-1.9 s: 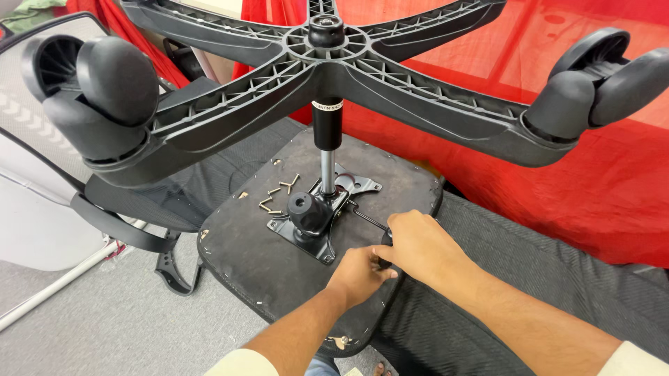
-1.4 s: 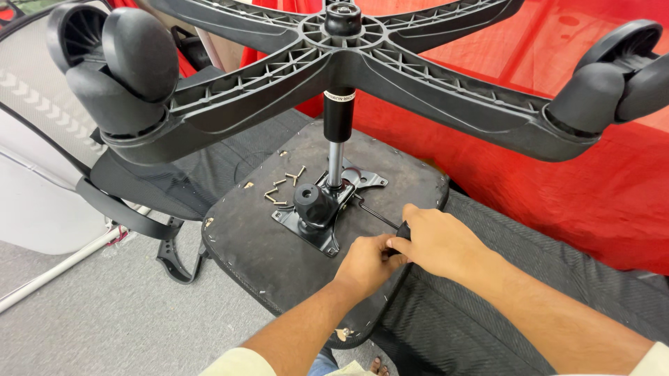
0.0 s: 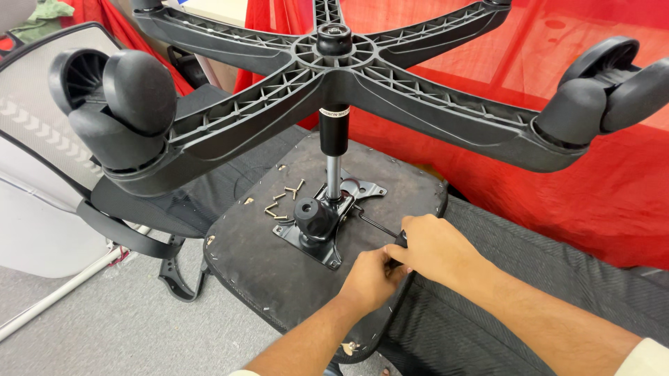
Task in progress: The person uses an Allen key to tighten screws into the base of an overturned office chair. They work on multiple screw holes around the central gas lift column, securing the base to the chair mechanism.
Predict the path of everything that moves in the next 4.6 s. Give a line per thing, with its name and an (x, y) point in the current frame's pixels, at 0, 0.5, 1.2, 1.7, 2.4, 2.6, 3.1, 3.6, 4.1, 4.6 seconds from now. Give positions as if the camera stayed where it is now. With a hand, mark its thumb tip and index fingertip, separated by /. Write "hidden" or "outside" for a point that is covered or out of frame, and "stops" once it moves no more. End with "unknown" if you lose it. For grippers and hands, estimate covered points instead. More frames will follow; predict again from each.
black-handled screwdriver: (398, 248) (394, 250) (391, 250) (389, 248) (391, 252) (391, 257) (397, 253) (393, 255) (392, 251) (385, 251)
left hand: (410, 268)/(406, 262) (404, 268)/(400, 267) (399, 267)/(396, 265) (403, 265)/(396, 263) (396, 270)/(395, 266) (399, 275)/(402, 269) (403, 271)/(391, 272) (406, 274)/(396, 268) (401, 267)/(395, 267) (396, 268)/(388, 272)
right hand: (389, 249)/(415, 246) (401, 261)/(393, 241) (386, 258)/(378, 230) (383, 256)/(403, 239) (385, 260)/(387, 237) (393, 271)/(392, 257) (392, 264)/(391, 230) (389, 265)/(393, 250) (397, 264)/(387, 242) (377, 252)/(399, 241)

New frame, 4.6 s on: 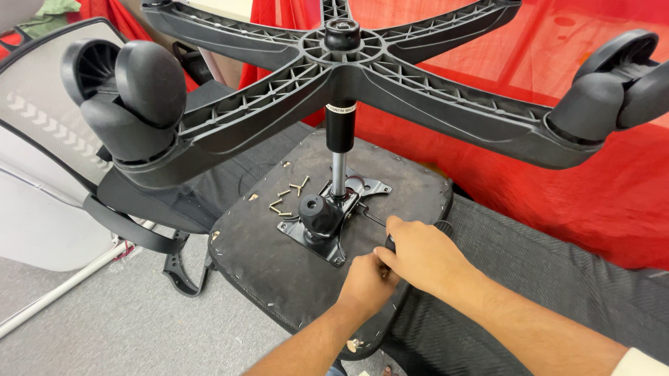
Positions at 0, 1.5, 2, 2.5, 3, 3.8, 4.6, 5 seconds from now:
left hand: (398, 268)/(391, 272) (398, 270)/(397, 264) (394, 269)/(392, 269) (402, 272)/(392, 273) (396, 272)/(393, 269) (404, 271)/(399, 270) (404, 271)/(396, 273) (410, 277)/(399, 273)
right hand: (380, 251)/(402, 241) (380, 258)/(397, 250) (376, 260)/(377, 230) (379, 251)/(397, 246) (384, 263)/(392, 251) (392, 262)/(396, 255) (398, 271)/(394, 256) (386, 256)/(404, 251)

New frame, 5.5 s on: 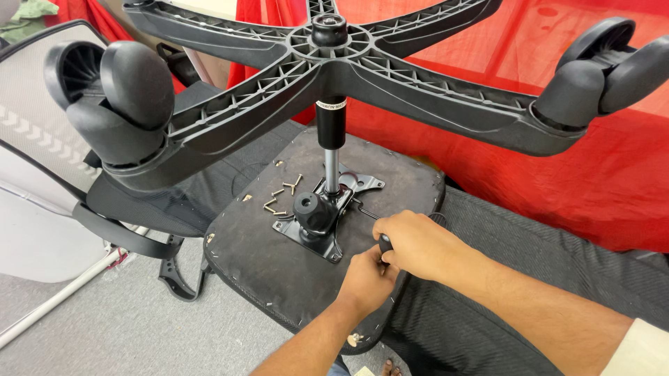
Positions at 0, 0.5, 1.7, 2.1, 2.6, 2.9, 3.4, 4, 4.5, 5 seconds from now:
right hand: (390, 259)/(384, 241) (381, 251)/(397, 238) (390, 260)/(388, 246) (394, 262)/(390, 251) (393, 265)/(375, 234) (402, 264)/(394, 255) (385, 258)/(395, 244) (399, 263)/(396, 249) (392, 258)/(387, 237) (390, 259)/(399, 249)

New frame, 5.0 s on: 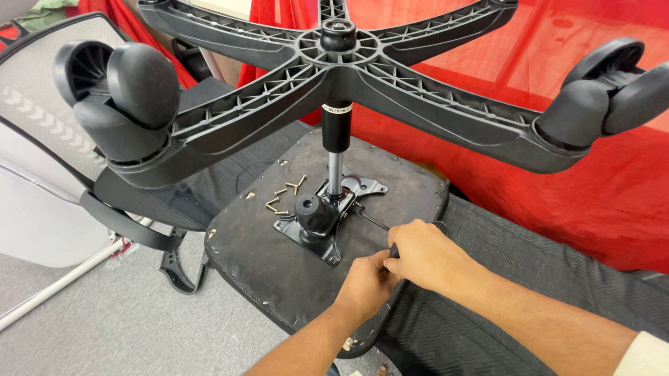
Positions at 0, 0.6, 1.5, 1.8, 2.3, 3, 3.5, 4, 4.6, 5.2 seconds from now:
black-handled screwdriver: (393, 256) (384, 262) (388, 256) (385, 258) (387, 256) (388, 259) (383, 255) (394, 252) (385, 243) (391, 245)
left hand: (401, 273)/(396, 270) (394, 274)/(394, 265) (400, 273)/(390, 273) (396, 268)/(398, 263) (401, 272)/(396, 266) (401, 271)/(396, 270) (396, 269)/(393, 271) (379, 284)/(381, 265) (286, 229)/(289, 224) (280, 216)/(285, 215)
right hand: (390, 264)/(399, 254) (388, 273)/(384, 261) (383, 261)/(396, 249) (385, 275)/(379, 240) (393, 265)/(394, 252) (393, 269)/(390, 255) (380, 252)/(395, 247) (385, 265)/(389, 249) (385, 221)/(391, 216) (398, 223)/(403, 221)

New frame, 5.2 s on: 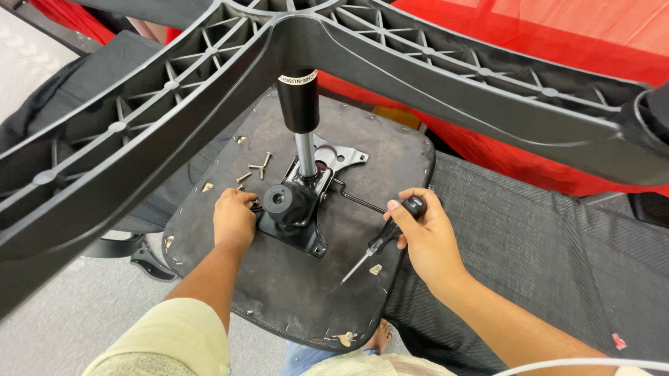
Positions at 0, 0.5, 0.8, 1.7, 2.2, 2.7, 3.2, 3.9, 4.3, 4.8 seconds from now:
black-handled screwdriver: (388, 232) (419, 248) (429, 243) (477, 166) (459, 175) (454, 176) (446, 176) (443, 178) stops
silver screw: hidden (245, 206) (274, 228) (404, 201) (410, 204) (412, 206) stops
left hand: (248, 202)/(254, 198) (242, 203)/(242, 196) (272, 224)/(270, 214) (394, 198)/(396, 188) (399, 207)/(402, 200) (397, 206)/(404, 203) stops
right hand: (393, 205)/(398, 199) (433, 215)/(436, 209) (449, 210)/(451, 207) (497, 150)/(512, 143) (465, 161)/(478, 150) (460, 163)/(471, 149) (449, 165)/(460, 145) (441, 169)/(452, 145) (442, 169)/(451, 146) (432, 175)/(440, 151)

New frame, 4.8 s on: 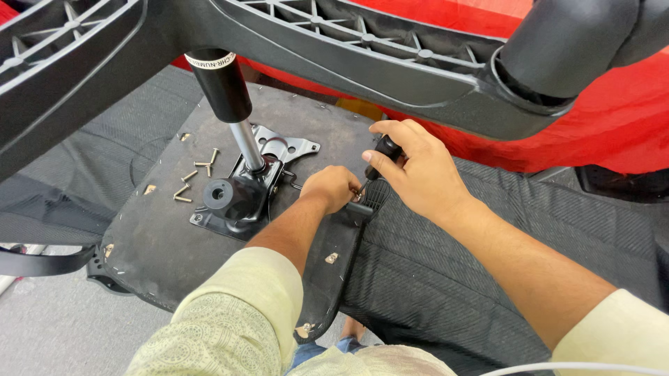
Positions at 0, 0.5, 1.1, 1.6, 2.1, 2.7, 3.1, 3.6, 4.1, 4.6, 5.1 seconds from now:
black-handled screwdriver: (377, 166) (374, 158) (364, 159) (364, 159) (360, 160) (358, 157) (354, 155) (364, 157) stops
right hand: (370, 161)/(377, 136) (368, 147)/(373, 129) (352, 150)/(362, 134) (354, 148)/(363, 136) (348, 149)/(353, 128) (343, 147)/(354, 129) (351, 143)/(350, 121) (359, 132)/(354, 106) (355, 136)/(357, 123) (354, 141)/(359, 123) (355, 143)/(366, 130)

